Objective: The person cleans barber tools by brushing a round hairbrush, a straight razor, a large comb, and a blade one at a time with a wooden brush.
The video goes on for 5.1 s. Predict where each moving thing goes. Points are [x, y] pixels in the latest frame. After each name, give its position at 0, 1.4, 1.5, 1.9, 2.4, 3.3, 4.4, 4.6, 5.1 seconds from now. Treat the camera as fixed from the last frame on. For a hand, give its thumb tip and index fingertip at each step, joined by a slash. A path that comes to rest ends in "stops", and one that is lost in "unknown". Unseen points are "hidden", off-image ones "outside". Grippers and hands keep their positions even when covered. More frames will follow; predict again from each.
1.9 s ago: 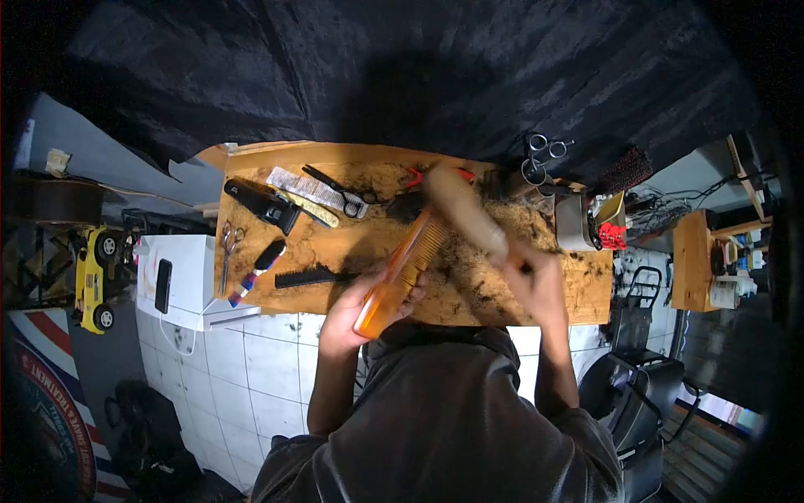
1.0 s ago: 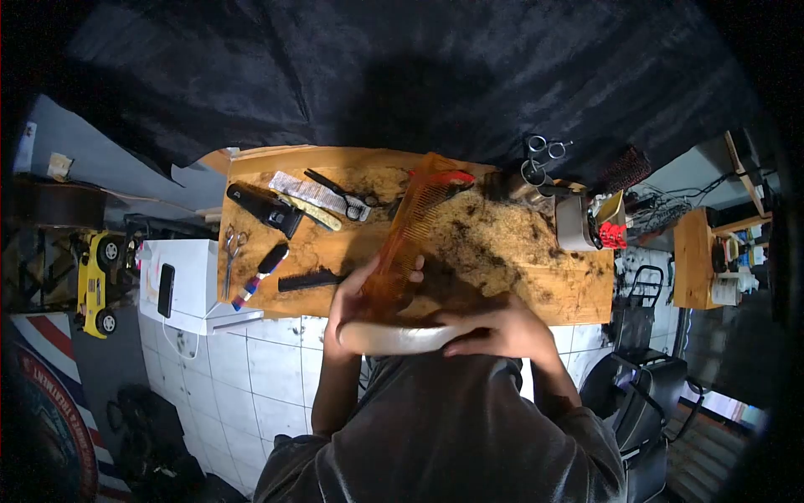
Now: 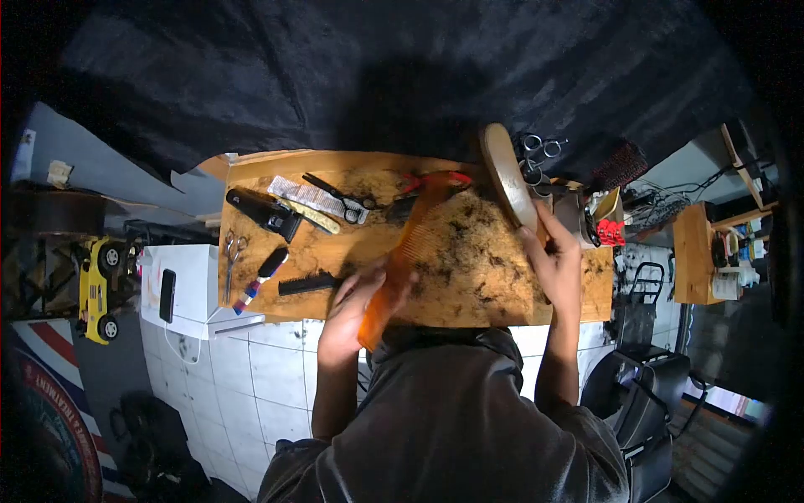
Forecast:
wooden brush: [518, 201] [459, 241] [479, 225] [465, 236] [479, 243] [494, 297] [445, 282] [468, 245] [419, 238]
large orange comb: [404, 254] [354, 248] [375, 257] [364, 251] [374, 259] [372, 269] [351, 287] [363, 289] [347, 284]
left hand: [378, 276]/[393, 251] [375, 257]/[388, 254] [398, 270]/[412, 271] [385, 264]/[394, 251] [395, 272]/[410, 260] [386, 282]/[398, 286] [377, 293]/[397, 286] [389, 305]/[406, 305] [362, 295]/[378, 301]
right hand: [518, 232]/[532, 205] [472, 289]/[475, 246] [484, 274]/[492, 229] [479, 285]/[488, 239] [489, 294]/[501, 246] [504, 345]/[521, 300] [455, 329]/[466, 285] [461, 291]/[483, 242] [412, 286]/[441, 239]

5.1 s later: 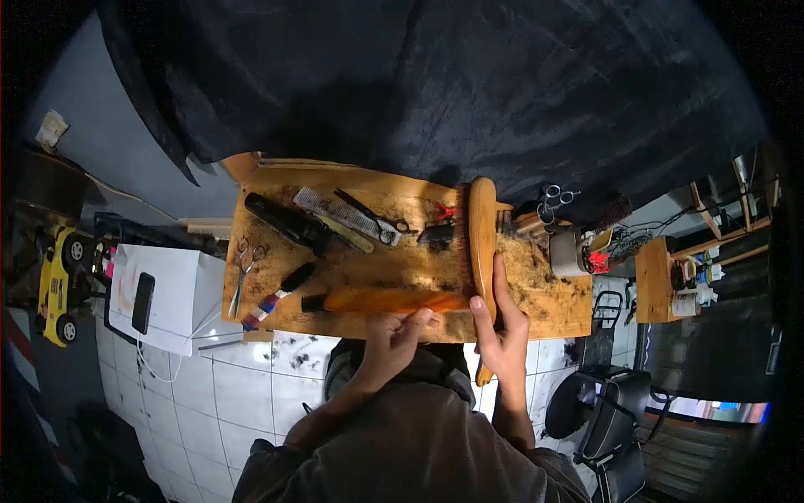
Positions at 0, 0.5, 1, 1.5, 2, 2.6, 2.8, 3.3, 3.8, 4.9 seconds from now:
wooden brush: [482, 262] [481, 246] [469, 250] [477, 247] [456, 269] [440, 279] [482, 255] [484, 253] [484, 258] [490, 256]
large orange comb: [400, 301] [384, 288] [373, 270] [383, 264] [369, 263] [388, 261] [420, 291] [427, 292] [429, 299] [425, 288]
left hand: [420, 311]/[427, 317] [405, 302]/[413, 298] [394, 279]/[407, 292] [396, 273]/[407, 269] [395, 268]/[400, 261] [399, 269]/[411, 264] [440, 297]/[445, 291] [449, 309]/[455, 303] [443, 312]/[447, 310] [437, 299]/[444, 286]
right hand: [477, 301]/[497, 263] [472, 280]/[494, 240] [465, 291]/[480, 250] [474, 288]/[492, 243] [460, 315]/[472, 268] [452, 328]/[460, 285] [474, 297]/[493, 256] [477, 295]/[497, 254] stops

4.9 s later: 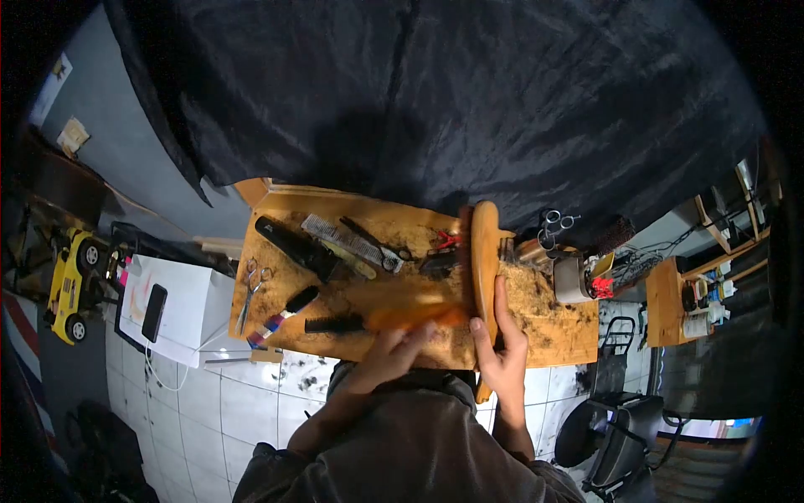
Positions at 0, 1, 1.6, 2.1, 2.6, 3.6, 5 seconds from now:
wooden brush: [485, 282] [476, 274] [430, 299] [412, 296] [399, 297] [439, 287] [611, 318]
large orange comb: [421, 313] [412, 296] [446, 283] [439, 290] [429, 297] [401, 292] [550, 346]
left hand: [431, 324]/[440, 312] [426, 310]/[438, 303] [413, 314]/[415, 306] [410, 323]/[409, 313] [419, 336]/[416, 319] [390, 317]/[390, 308] [448, 271]/[449, 265]
right hand: [475, 323]/[493, 283] [466, 322]/[485, 278] [447, 345]/[450, 303] [427, 346]/[433, 301] [420, 359]/[424, 310] [448, 343]/[454, 308] [570, 350]/[562, 347]

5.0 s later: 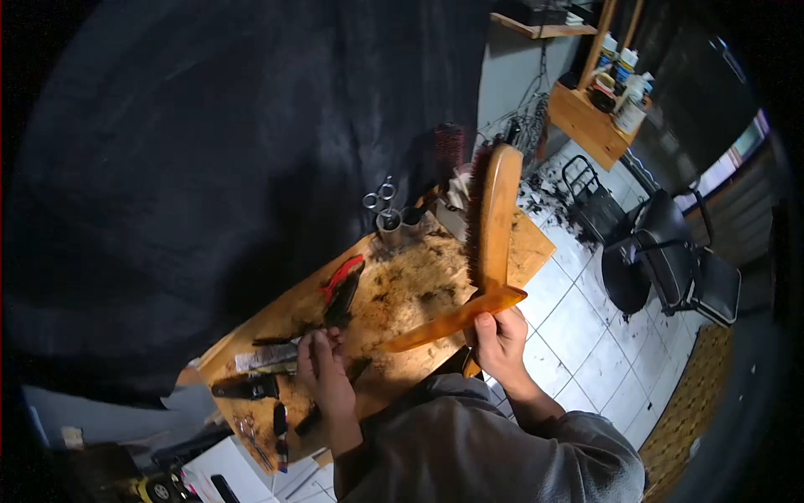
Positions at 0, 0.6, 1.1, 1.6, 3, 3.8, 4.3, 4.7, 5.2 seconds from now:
wooden brush: [495, 241] [580, 163] [505, 143] [499, 168] [388, 268] [364, 306] [375, 305] stops
large orange comb: [455, 321] [531, 214] [474, 175] [465, 168] stops
black straight razor: [342, 297] [342, 297] [342, 297] [342, 297] [359, 331] [360, 362] [366, 354] [365, 355] [346, 348]
left hand: [321, 336]/[321, 328] [427, 286]/[438, 273] [420, 296]/[427, 287] [424, 304]/[427, 290] [362, 348]/[340, 321] [362, 381]/[344, 342] [352, 367]/[341, 343] [348, 365]/[339, 341] [339, 356]/[342, 338]
right hand: [472, 314]/[466, 314] [529, 208]/[536, 181] [478, 187]/[484, 166] [467, 219]/[466, 206] [390, 330]/[385, 298] [393, 363]/[388, 342] [396, 362]/[396, 344] [394, 364]/[390, 345] [382, 364]/[380, 312]

